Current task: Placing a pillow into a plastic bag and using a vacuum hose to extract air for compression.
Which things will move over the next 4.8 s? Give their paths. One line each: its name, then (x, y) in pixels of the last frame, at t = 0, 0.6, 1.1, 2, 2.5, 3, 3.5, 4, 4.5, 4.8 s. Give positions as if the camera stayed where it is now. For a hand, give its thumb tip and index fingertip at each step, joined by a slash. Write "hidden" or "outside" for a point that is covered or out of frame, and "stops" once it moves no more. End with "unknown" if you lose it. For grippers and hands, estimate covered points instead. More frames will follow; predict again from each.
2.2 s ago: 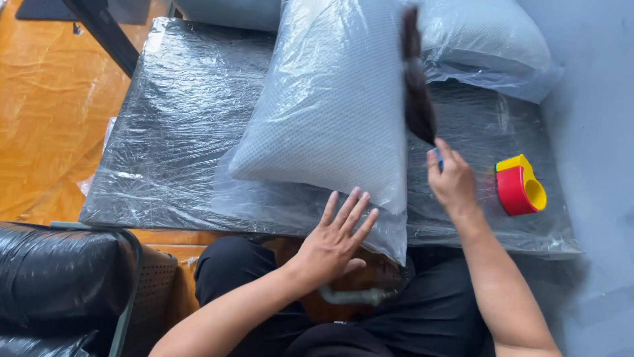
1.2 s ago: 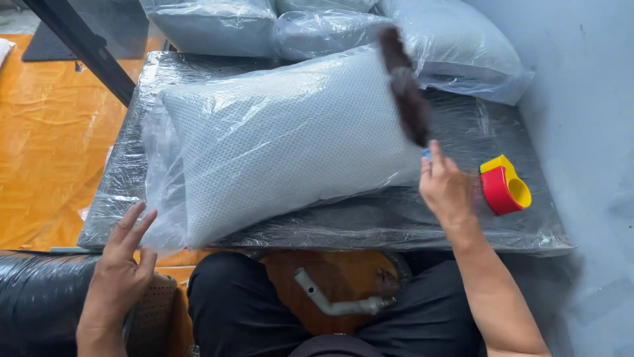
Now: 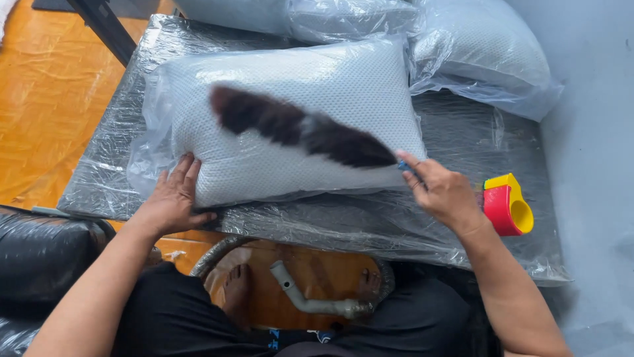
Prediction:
white pillow in clear plastic bag: (287, 114) (291, 120) (291, 123) (299, 120) (310, 119) (344, 72) (301, 81) (306, 86) (293, 140) (276, 145)
feather duster with blue handle: (315, 131) (369, 94) (357, 109) (447, 81) (490, 71) (573, 107) (342, 76) (378, 71) (200, 219) (272, 110)
left hand: (216, 220)/(196, 160) (213, 204)/(196, 161) (214, 206)/(194, 164) (203, 189)/(195, 147) (205, 166)/(193, 134) (188, 78)/(133, 21) (286, 158)/(249, 115) (299, 139)/(310, 153) (268, 247)/(278, 239) (205, 213)/(178, 193)
right hand: (405, 175)/(399, 151) (428, 183)/(431, 160) (417, 200)/(419, 177) (432, 167)/(440, 184) (449, 169)/(455, 173) (591, 61)/(576, 68) (376, 169)/(385, 155) (376, 173)/(388, 162) (295, 271)/(286, 236) (281, 208)/(290, 187)

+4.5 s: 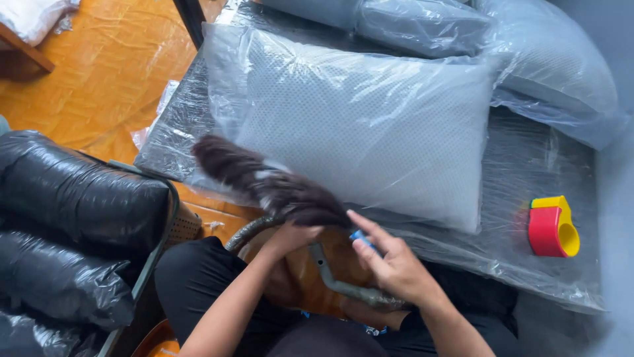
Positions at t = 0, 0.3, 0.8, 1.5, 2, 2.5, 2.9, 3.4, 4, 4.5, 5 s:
white pillow in clear plastic bag: (362, 129) (348, 131) (363, 135) (361, 129) (363, 127) (358, 120) (354, 128) (351, 133) (353, 148) (352, 163) (350, 157)
feather duster with blue handle: (277, 186) (358, 96) (249, 179) (535, 189) (548, 180) (481, 93) (492, 81) (489, 95) (321, 203) (432, 101) (450, 117)
left hand: (324, 225)/(334, 220) (277, 183)/(257, 160) (270, 203)/(262, 193) (328, 201)/(319, 197) (328, 160)/(306, 182) (290, 153)/(282, 157) (288, 155)/(280, 157) (287, 151)/(283, 156) (328, 168)/(307, 99) (343, 120)/(310, 97) (334, 120)/(305, 97)
right hand: (359, 246)/(350, 215) (352, 187)/(357, 171) (332, 210)/(317, 194) (495, 259)/(500, 246) (487, 251)/(500, 247) (456, 187)/(461, 173) (469, 150)/(468, 128) (497, 168)/(504, 167) (391, 302)/(398, 279) (456, 186)/(453, 178) (453, 173)/(449, 174)

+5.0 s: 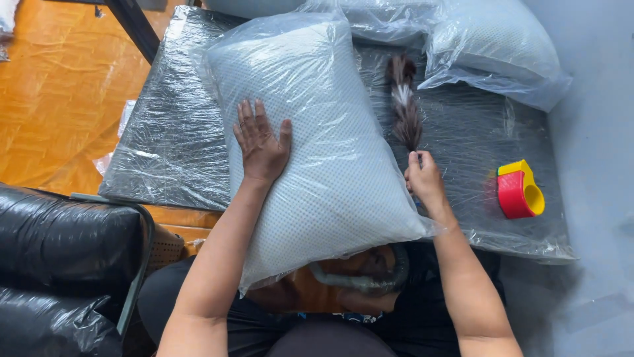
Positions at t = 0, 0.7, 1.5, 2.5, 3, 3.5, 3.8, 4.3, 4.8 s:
white pillow in clear plastic bag: (312, 154) (317, 171) (314, 175) (317, 187) (311, 210) (377, 133) (356, 94) (353, 130) (342, 142)
feather duster with blue handle: (403, 101) (439, 134) (318, 76) (446, 166) (424, 158) outside (435, 93) (472, 115) (430, 134)
left hand: (289, 120)/(258, 102) (290, 136)/(280, 112) (288, 139)/(275, 111) (248, 213)/(217, 187) (178, 271)/(192, 252) (215, 59)/(210, 49) (315, 146)/(285, 115) (257, 177)/(259, 182) (245, 211)/(249, 208)
right hand: (414, 154)/(412, 155) (455, 206)/(456, 198) (408, 107)/(405, 102) (417, 259)/(407, 267) (405, 267)/(397, 261) outside/(610, 102) (411, 150)/(421, 163) (429, 194)/(438, 197) (432, 224)/(438, 212)

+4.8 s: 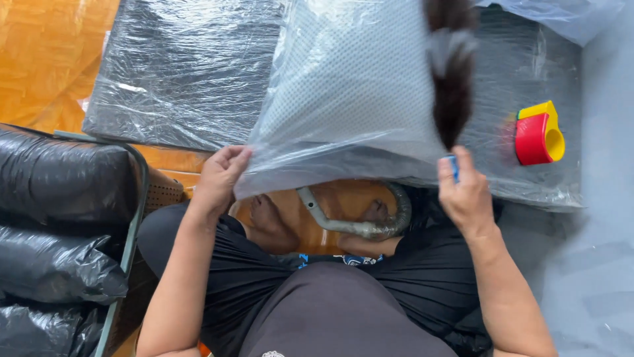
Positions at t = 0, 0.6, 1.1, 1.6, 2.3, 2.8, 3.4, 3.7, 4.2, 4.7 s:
white pillow in clear plastic bag: (352, 69) (354, 85) (357, 84) (358, 78) (365, 58) (364, 70) (372, 60) (381, 45) stops
feather duster with blue handle: (451, 60) (384, 76) (517, 69) (353, 142) (302, 152) outside outside outside (499, 48) (370, 126)
left hand: (246, 150)/(250, 149) (275, 197)/(294, 167) (360, 191)/(369, 184) (343, 187)/(364, 192) (344, 201)/(362, 207) (346, 204)/(328, 219) (346, 122)/(312, 83) (343, 118)/(312, 82) (346, 119)/(311, 81) (312, 115)/(290, 81)
right hand: (446, 161)/(452, 149) (428, 184)/(430, 164) (502, 156)/(514, 148) (453, 181)/(451, 164) (412, 145)/(412, 132) outside (491, 6)/outside (493, 60)/(502, 42) (483, 149)/(487, 133) (399, 230)/(399, 209)

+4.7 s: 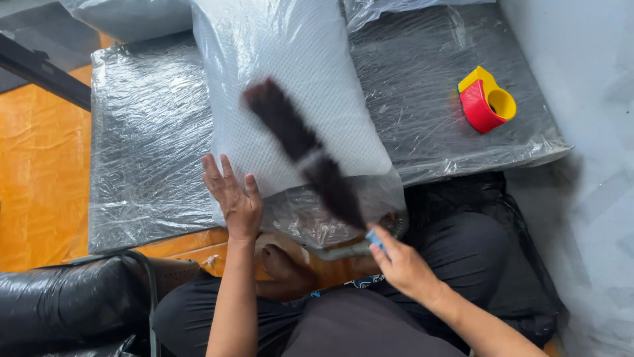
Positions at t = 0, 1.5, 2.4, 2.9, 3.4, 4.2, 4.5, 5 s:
white pillow in clear plastic bag: (292, 89) (267, 100) (246, 90) (247, 86) (275, 84) (278, 128) stops
feather duster with blue handle: (312, 161) (247, 128) outside outside (426, 55) (498, 85) stops
left hand: (252, 175)/(222, 154) (277, 170)/(236, 148) (307, 150)/(262, 127) (305, 152)/(256, 124) (302, 156)/(257, 123) (277, 170)/(237, 146) (324, 232)/(309, 236) (328, 253)/(300, 249)
right hand: (373, 249)/(368, 227) (363, 132)/(349, 111) outside (386, 23)/(387, 3) (473, 139)/(475, 121) (436, 151)/(437, 137) (349, 267)/(354, 248) (332, 264)/(332, 245)

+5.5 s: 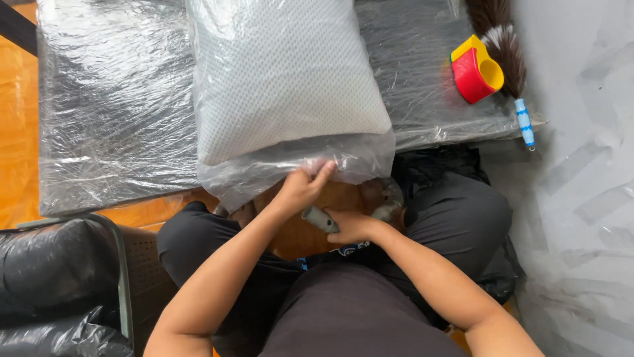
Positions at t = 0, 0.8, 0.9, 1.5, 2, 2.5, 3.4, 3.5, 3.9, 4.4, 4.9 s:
white pillow in clear plastic bag: (287, 74) (284, 66) stops
gray vacuum hose with nozzle: (322, 220) (405, 138) (392, 143) (406, 150) (402, 151) (392, 173) (381, 166) (382, 165) (378, 175) (377, 172) (377, 169)
left hand: (337, 167)/(332, 172) (361, 142)/(362, 145) (354, 137)/(355, 138) (358, 153)/(359, 155) (374, 170)/(364, 154) (369, 152)/(363, 155) (369, 154)/(366, 157) (369, 155)/(368, 158) (360, 149)/(364, 151) (362, 156)/(364, 156) (360, 154)/(361, 154)
right hand: (327, 242)/(326, 213) (385, 149)/(395, 146) (372, 157)/(384, 147) (384, 156)/(398, 154) (378, 156)/(394, 150) (395, 169)/(394, 161) (377, 171)/(382, 140) (379, 169)/(384, 139) (373, 178)/(390, 159) (373, 171)/(384, 154) (376, 167)/(383, 156)

